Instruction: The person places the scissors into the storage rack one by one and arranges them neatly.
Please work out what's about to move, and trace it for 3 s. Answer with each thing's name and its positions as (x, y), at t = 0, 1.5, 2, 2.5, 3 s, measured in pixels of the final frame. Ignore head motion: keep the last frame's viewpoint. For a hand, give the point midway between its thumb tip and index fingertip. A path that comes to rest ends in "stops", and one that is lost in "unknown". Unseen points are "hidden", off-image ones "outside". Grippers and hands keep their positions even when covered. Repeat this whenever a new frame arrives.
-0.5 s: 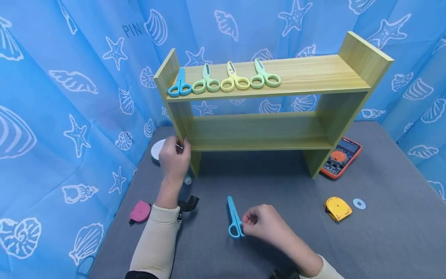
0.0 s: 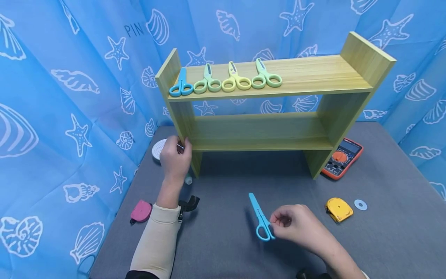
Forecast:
light blue scissors: (261, 219) (347, 95) (301, 69) (294, 70) (294, 74)
right hand: (276, 227) (369, 101) (325, 71) (312, 69) (311, 71)

